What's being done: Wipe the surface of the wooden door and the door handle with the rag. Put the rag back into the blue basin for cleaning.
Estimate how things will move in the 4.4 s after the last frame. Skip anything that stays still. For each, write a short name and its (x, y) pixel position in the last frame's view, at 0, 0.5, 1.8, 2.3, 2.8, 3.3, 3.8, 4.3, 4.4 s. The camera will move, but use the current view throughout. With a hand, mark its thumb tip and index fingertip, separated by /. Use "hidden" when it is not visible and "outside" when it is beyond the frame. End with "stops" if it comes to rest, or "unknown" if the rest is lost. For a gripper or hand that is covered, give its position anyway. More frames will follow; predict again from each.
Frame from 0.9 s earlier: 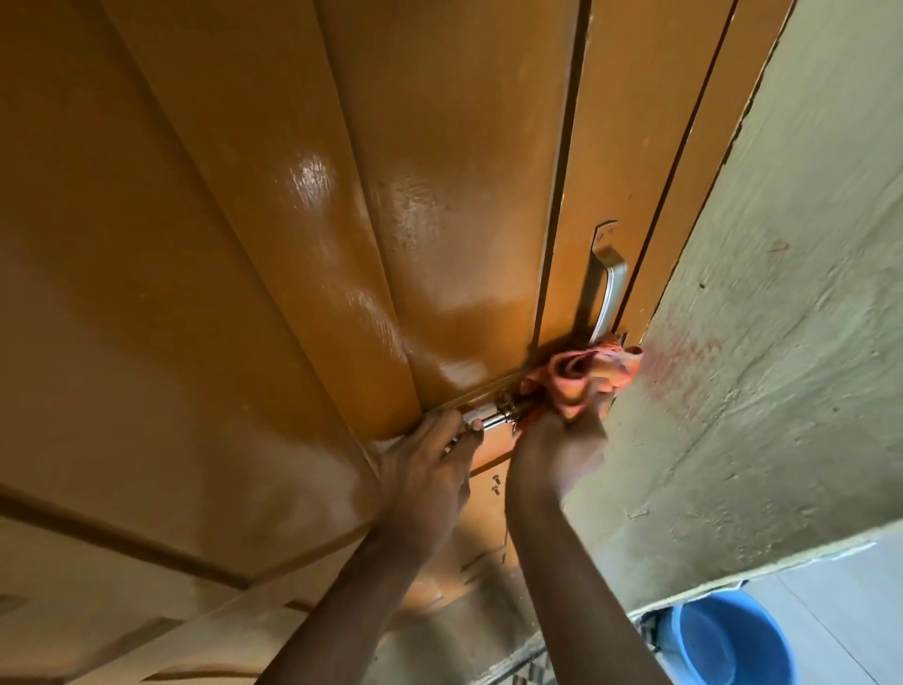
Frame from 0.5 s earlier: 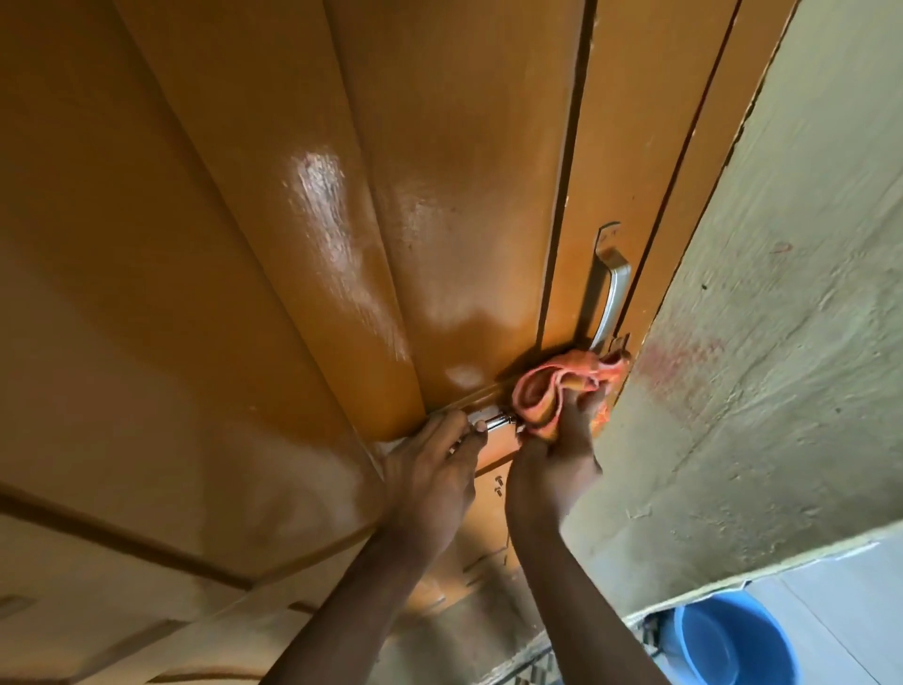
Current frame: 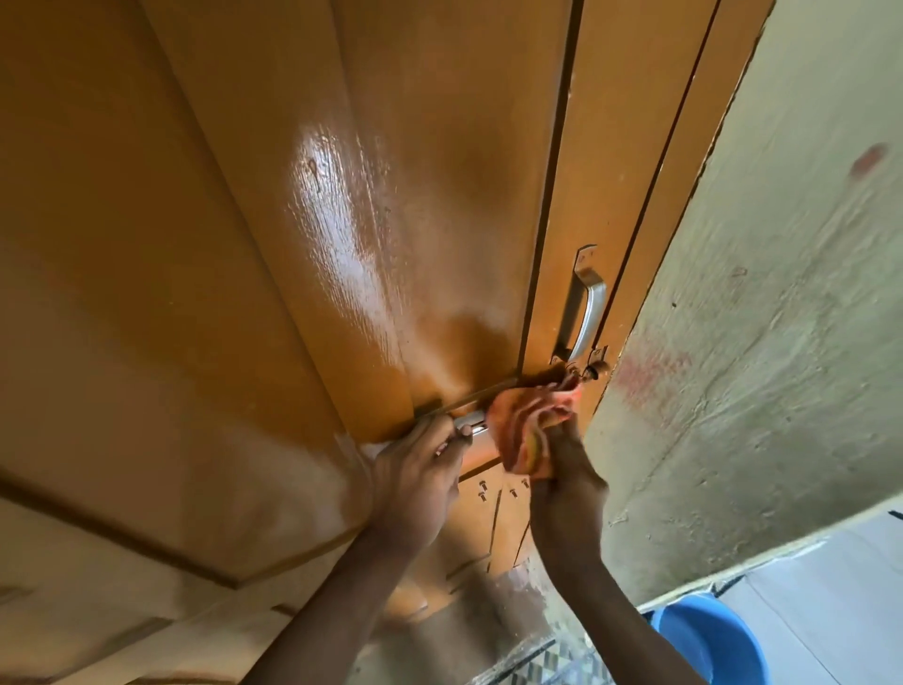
orange rag: (533, 424) (511, 522) (577, 605) (793, 648) (892, 678) outside outside (865, 637) (825, 634)
left hand: (453, 451)/(464, 442) (460, 478)/(464, 447) (542, 621)/(591, 601) (781, 634)/(775, 612) (890, 621)/(808, 601) outside outside outside/(824, 613) (872, 659)/(794, 612)
right hand: (547, 457)/(550, 415) (534, 536)/(509, 496) (630, 671)/(603, 608) (831, 619)/(812, 580) outside outside outside (899, 623)/(859, 592) (851, 624)/(821, 598)

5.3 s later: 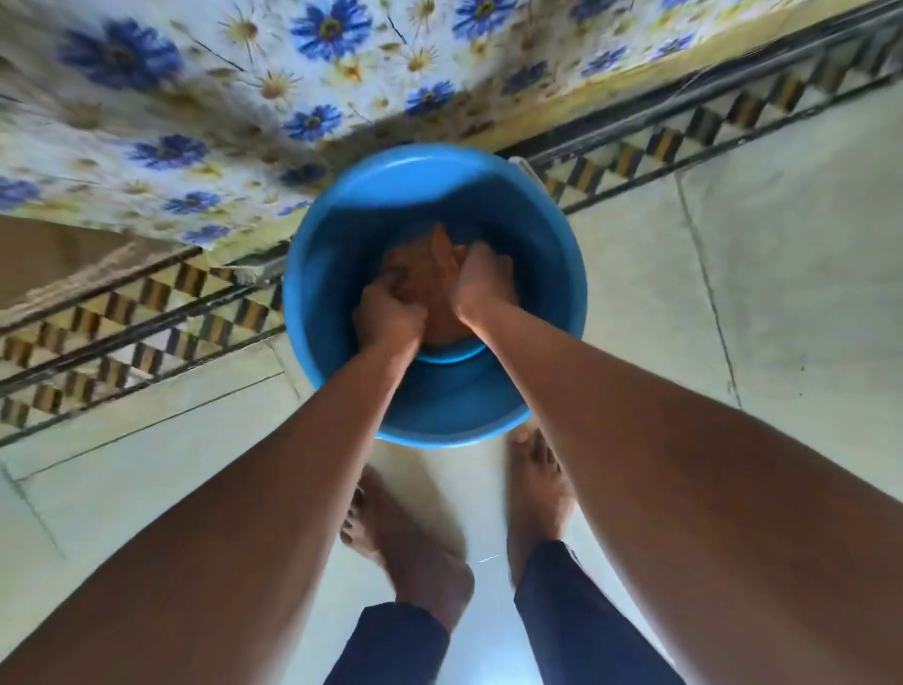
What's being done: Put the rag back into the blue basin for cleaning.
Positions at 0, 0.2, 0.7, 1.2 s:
left hand: (411, 310)/(407, 281) (419, 318)/(416, 303) (420, 326)/(406, 293) unknown
right hand: (438, 247)/(443, 272) (456, 272)/(453, 248) (467, 291)/(471, 259) unknown

